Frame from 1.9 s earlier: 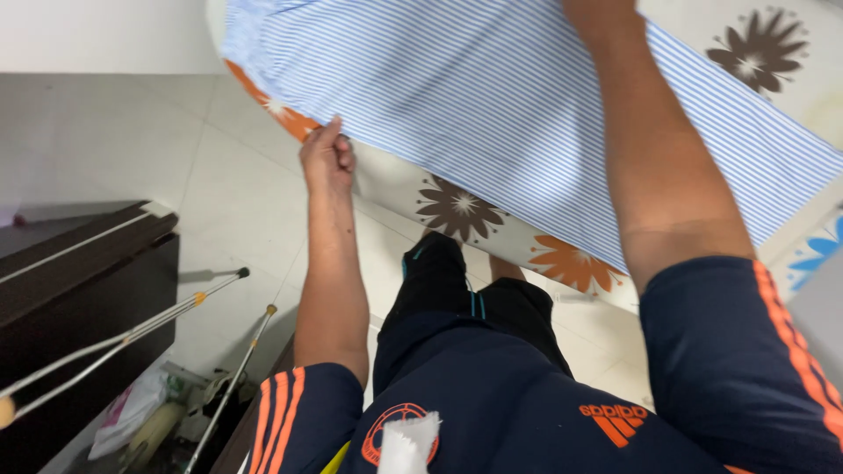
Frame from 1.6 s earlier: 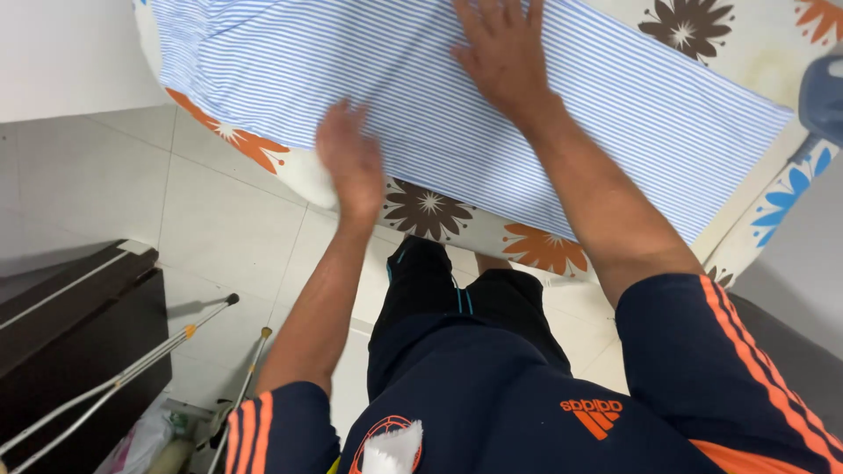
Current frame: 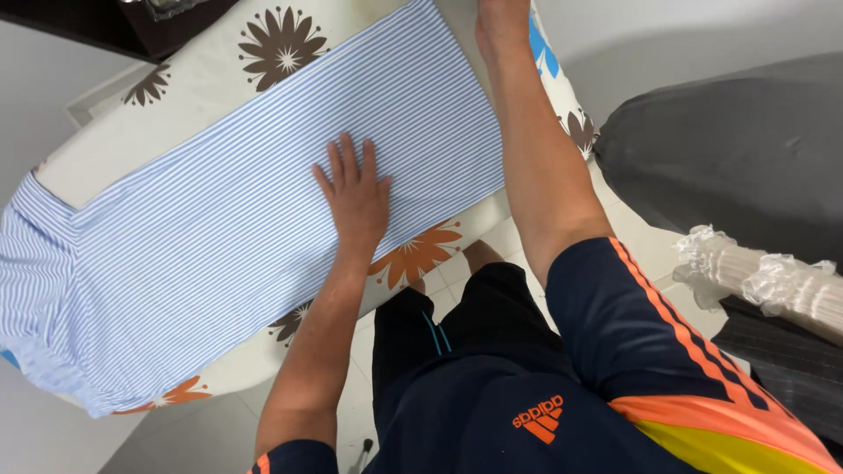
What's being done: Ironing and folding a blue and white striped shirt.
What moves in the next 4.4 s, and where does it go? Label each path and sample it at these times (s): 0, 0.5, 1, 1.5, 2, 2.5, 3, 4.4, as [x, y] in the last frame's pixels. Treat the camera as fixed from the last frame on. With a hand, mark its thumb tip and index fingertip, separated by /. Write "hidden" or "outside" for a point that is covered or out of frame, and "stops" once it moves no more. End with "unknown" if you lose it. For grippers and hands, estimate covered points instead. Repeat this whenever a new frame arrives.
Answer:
blue steam iron: hidden [651, 26] [608, 38] outside outside [525, 28] [544, 88] [528, 78]
blue and white striped shirt: [261, 217] [261, 217] [259, 196] [261, 197] [262, 203] [256, 197] [247, 195] [245, 195]
left hand: [385, 178]/[365, 143] [472, 76]/[493, 55] [452, 76]/[456, 72] [447, 76]/[448, 71] [447, 78]/[447, 72] [447, 80]/[448, 78] [444, 84]/[446, 82] [442, 86]/[443, 85]
right hand: outside [615, 47]/[635, 44] [560, 97]/[572, 82] [498, 53]/[519, 43] [480, 23]/[505, 16] [496, 65]/[520, 58] [521, 129]/[536, 114] [505, 112]/[523, 104]

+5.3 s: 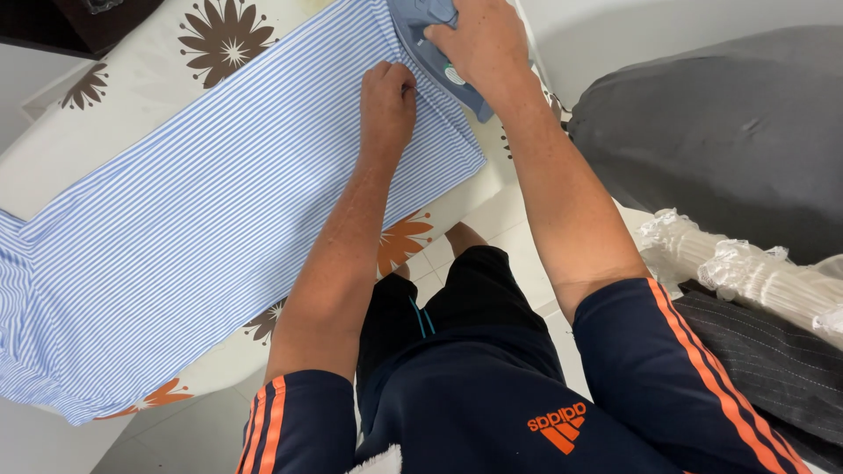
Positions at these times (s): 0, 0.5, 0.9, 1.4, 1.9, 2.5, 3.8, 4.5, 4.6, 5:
blue steam iron: [437, 42] [466, 108] [499, 123] [436, 79] [439, 74] [484, 144] [509, 151] [472, 154] [446, 147] [458, 87]
blue and white striped shirt: [230, 211] [229, 210] [261, 239] stops
left hand: [406, 89]/[410, 87] [414, 95]/[415, 90] [407, 137]/[405, 103] [372, 173]/[342, 140] [376, 170]/[345, 136] [372, 199]/[342, 168] [355, 327]/[326, 309] [343, 314]/[308, 302] [345, 310]/[310, 299] [347, 312]/[315, 303]
right hand: [430, 33]/[452, 18] [471, 114]/[488, 98] [498, 134]/[520, 118] [429, 75]/[458, 67] [431, 64]/[461, 55] [478, 135]/[496, 111] [504, 137]/[524, 115] [462, 149]/[488, 131] [431, 143]/[455, 125] [444, 70]/[461, 44]

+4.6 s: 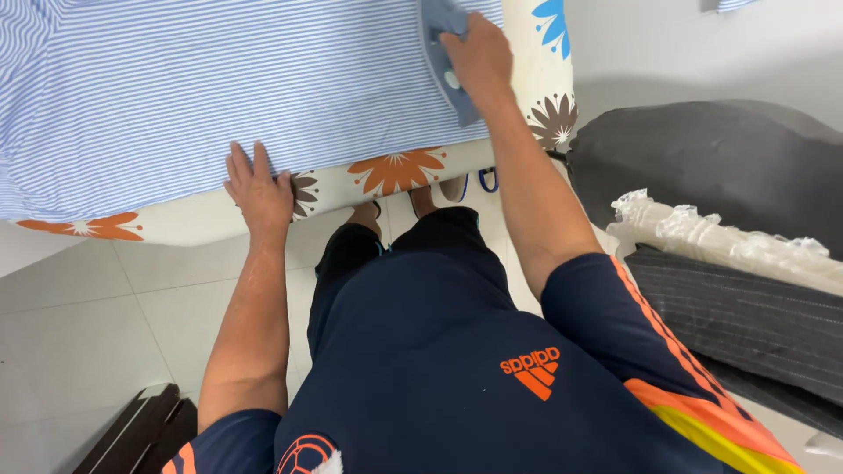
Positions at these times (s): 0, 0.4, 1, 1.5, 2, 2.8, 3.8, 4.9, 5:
blue steam iron: [450, 50] [471, 22] [447, 76] [473, 61] outside [466, 118] [511, 22] outside outside
left hand: [286, 176]/[258, 145] [286, 182]/[259, 155] [284, 184]/[253, 159] [287, 182]/[250, 155] [288, 178]/[256, 154] [294, 182]/[263, 161] [295, 191]/[260, 169] [284, 191]/[254, 175] [274, 190]/[245, 176]
right hand: [443, 37]/[464, 37] outside [456, 84]/[455, 61] [483, 63]/[486, 42] outside [475, 135]/[466, 105] [514, 17]/outside outside unknown

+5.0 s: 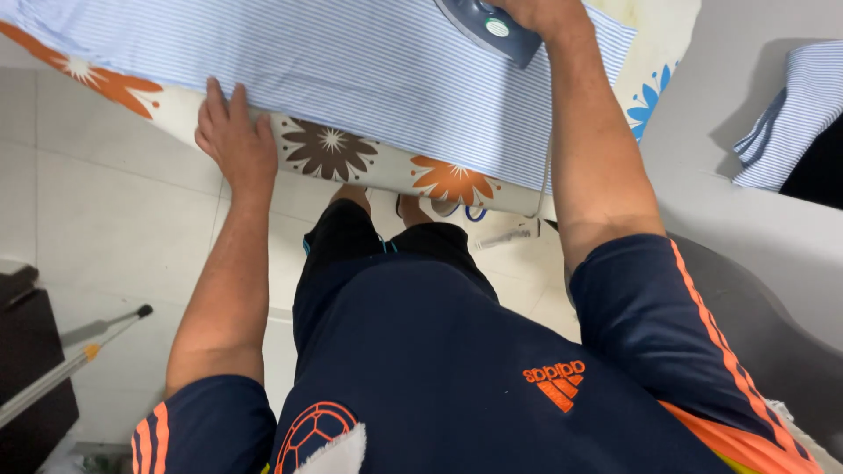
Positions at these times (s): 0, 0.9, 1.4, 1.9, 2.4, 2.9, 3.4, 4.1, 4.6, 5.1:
blue steam iron: [489, 8] [528, 37] [483, 113] [606, 45] outside [352, 35] [391, 42] outside [339, 22] [487, 80]
left hand: [265, 118]/[241, 86] [249, 109]/[223, 72] [251, 108]/[221, 69] [251, 105]/[218, 66] [247, 97]/[221, 70] [201, 99]/[176, 81] [188, 82]/[161, 61] [131, 24]/[114, 36] [136, 46]/[102, 46] [143, 49]/[97, 47]

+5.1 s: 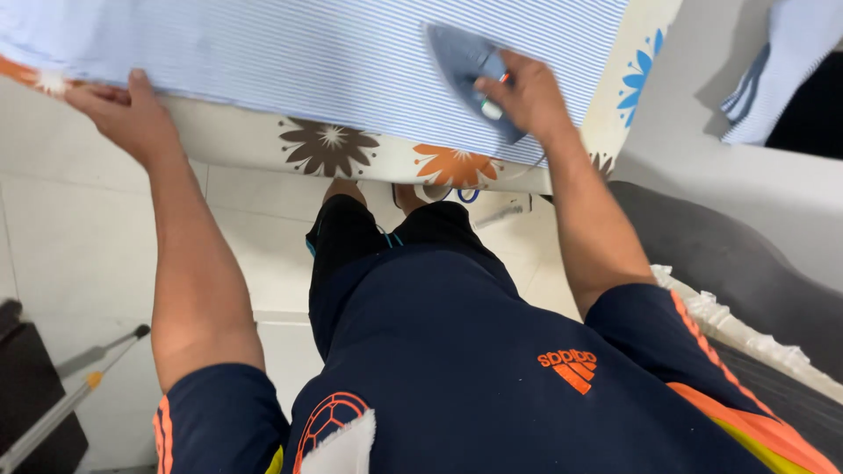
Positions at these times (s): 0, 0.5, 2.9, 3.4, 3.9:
blue steam iron: [474, 79] [588, 59] outside outside outside
blue and white striped shirt: [316, 46] [316, 46] hidden hidden [351, 43]
right hand: [477, 88]/[488, 62] [595, 52]/[603, 48] outside outside outside

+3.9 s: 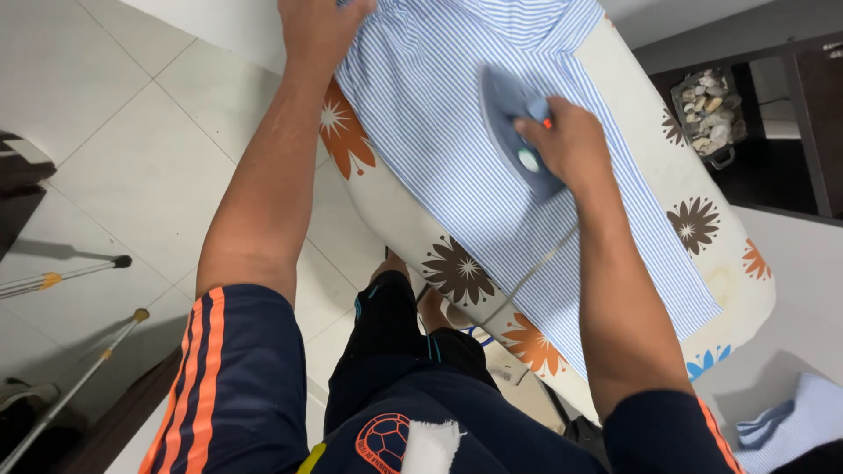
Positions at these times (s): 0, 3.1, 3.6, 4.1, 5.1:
blue steam iron: [520, 129] [421, 150] [464, 194] [503, 234] [574, 208]
blue and white striped shirt: [494, 158] hidden hidden [500, 134] [500, 134]
right hand: [518, 127]/[543, 117] [417, 159]/[440, 139] unknown

